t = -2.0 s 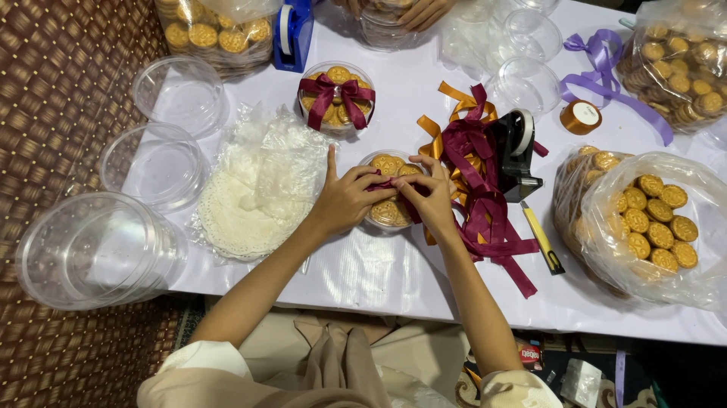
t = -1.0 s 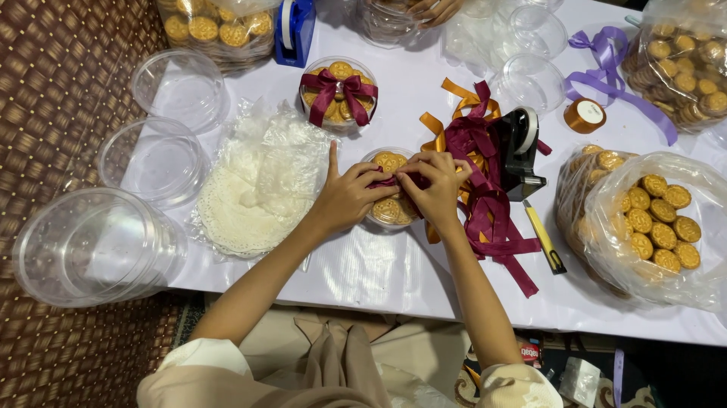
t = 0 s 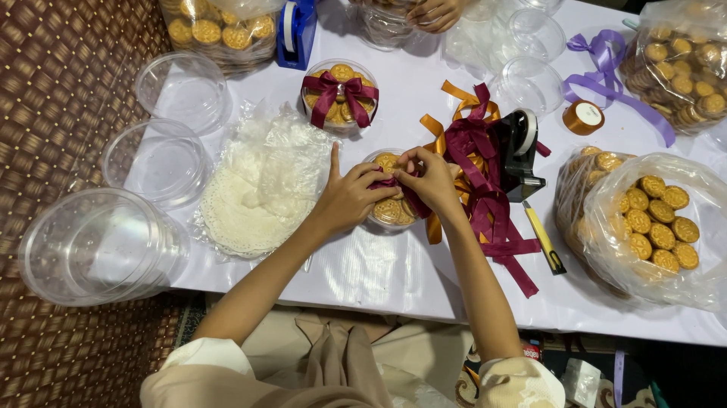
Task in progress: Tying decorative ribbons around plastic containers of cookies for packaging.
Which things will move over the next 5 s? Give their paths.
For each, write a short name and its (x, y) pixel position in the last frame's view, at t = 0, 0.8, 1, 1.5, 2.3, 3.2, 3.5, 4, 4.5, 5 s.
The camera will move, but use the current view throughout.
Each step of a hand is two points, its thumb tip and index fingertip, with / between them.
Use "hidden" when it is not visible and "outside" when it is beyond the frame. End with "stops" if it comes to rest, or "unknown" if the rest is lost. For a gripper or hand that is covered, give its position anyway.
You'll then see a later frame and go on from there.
left hand: (379, 190)/(395, 191) (390, 202)/(400, 181) (391, 199)/(396, 182) (393, 192)/(393, 186) (384, 206)/(396, 177) (368, 196)/(374, 194) (377, 215)/(379, 206) (391, 229)/(383, 207) (392, 225)/(386, 197) (377, 206)/(382, 183)
right hand: (396, 177)/(400, 166) (418, 178)/(408, 169) (418, 180)/(411, 168) (411, 190)/(409, 168) (435, 185)/(419, 180) (411, 197)/(422, 162) (401, 212)/(417, 157) (389, 227)/(406, 164) (388, 230)/(403, 164) (419, 191)/(417, 169)

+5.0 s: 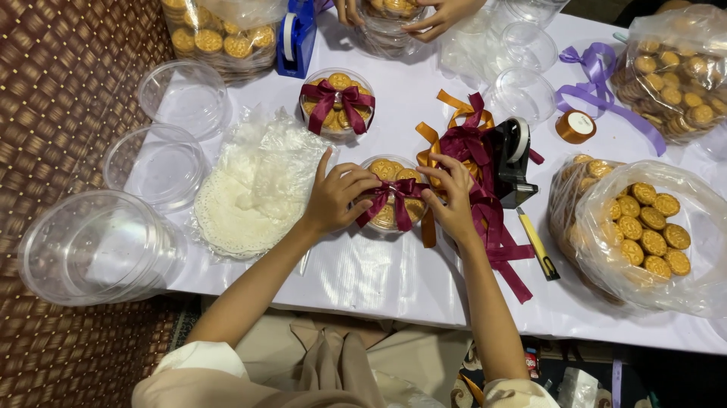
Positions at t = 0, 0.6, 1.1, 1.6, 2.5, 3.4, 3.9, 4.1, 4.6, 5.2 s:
round clear plastic container of cookies: (390, 194) (389, 195) (389, 195) (389, 195) (390, 189) (394, 180) (397, 178) (397, 179) (394, 181) (388, 145)
maroon satin ribbon bow: (391, 188) (390, 188) (392, 188) (391, 188) (391, 182) (396, 175) (398, 172) (398, 173) (396, 175) (388, 138)
left hand: (375, 205)/(381, 182) (372, 189)/(375, 172) (369, 190)/(375, 181) (369, 191)/(375, 180) (363, 183)/(344, 155) (362, 184)/(353, 164) (362, 183)/(356, 159) (362, 184)/(356, 159) (361, 179)/(355, 159) (351, 145)/(343, 123)
right hand: (417, 190)/(415, 168) (414, 186)/(410, 180) (426, 181)/(413, 187) (420, 180)/(417, 168) (429, 185)/(427, 167) (421, 189)/(440, 171) (422, 188)/(442, 169) (422, 187)/(443, 169) (418, 189)/(442, 172) (414, 158)/(440, 136)

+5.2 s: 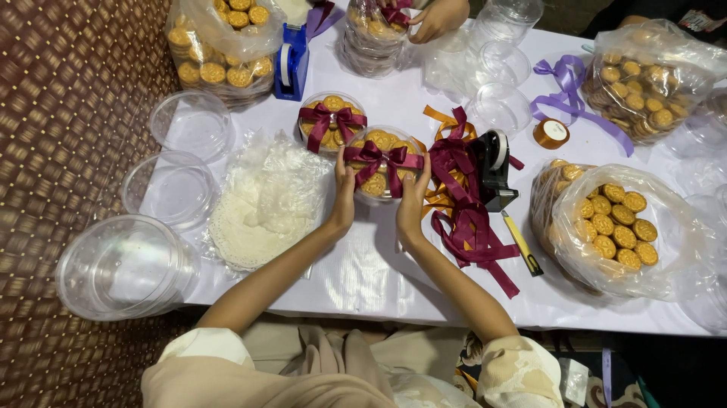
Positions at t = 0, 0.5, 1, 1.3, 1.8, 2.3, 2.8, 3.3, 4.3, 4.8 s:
round clear plastic container of cookies: (383, 163) (358, 99) (343, 102) (343, 105) (343, 104) (339, 103) stops
maroon satin ribbon bow: (383, 158) (360, 90) (344, 91) (343, 96) (344, 95) (338, 93) stops
left hand: (352, 165)/(344, 145) (319, 87)/(317, 75) (311, 88)/(308, 80) (328, 107)/(304, 88) (329, 107)/(304, 88) (328, 109)/(300, 95) (313, 124)/(304, 114) (301, 192)/(299, 190) (321, 217)/(300, 184) (309, 212)/(304, 185)
right hand: (407, 174)/(428, 154) (385, 105)/(407, 86) (366, 103)/(387, 86) (364, 108)/(385, 91) (368, 105)/(387, 90) (393, 163)/(393, 143) (391, 190)/(380, 176) (389, 193)/(379, 179) (387, 191)/(376, 177) (338, 194)/(331, 188)

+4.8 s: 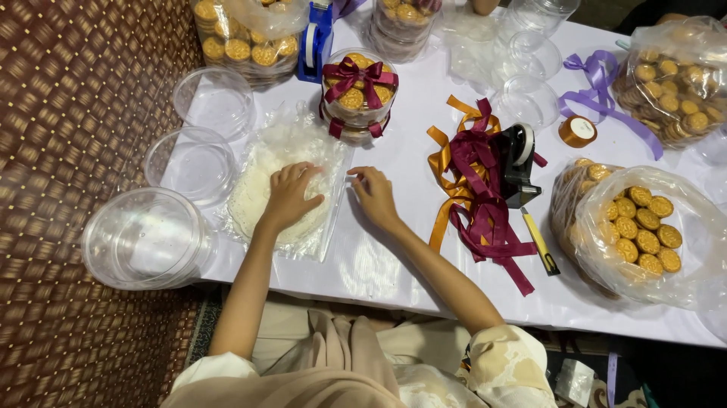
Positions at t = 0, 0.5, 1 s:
left hand: (325, 197)/(322, 170) (305, 192)/(326, 173) (333, 201)/(314, 194)
right hand: (355, 181)/(349, 175) (338, 195)/(336, 197) (341, 194)/(336, 194)

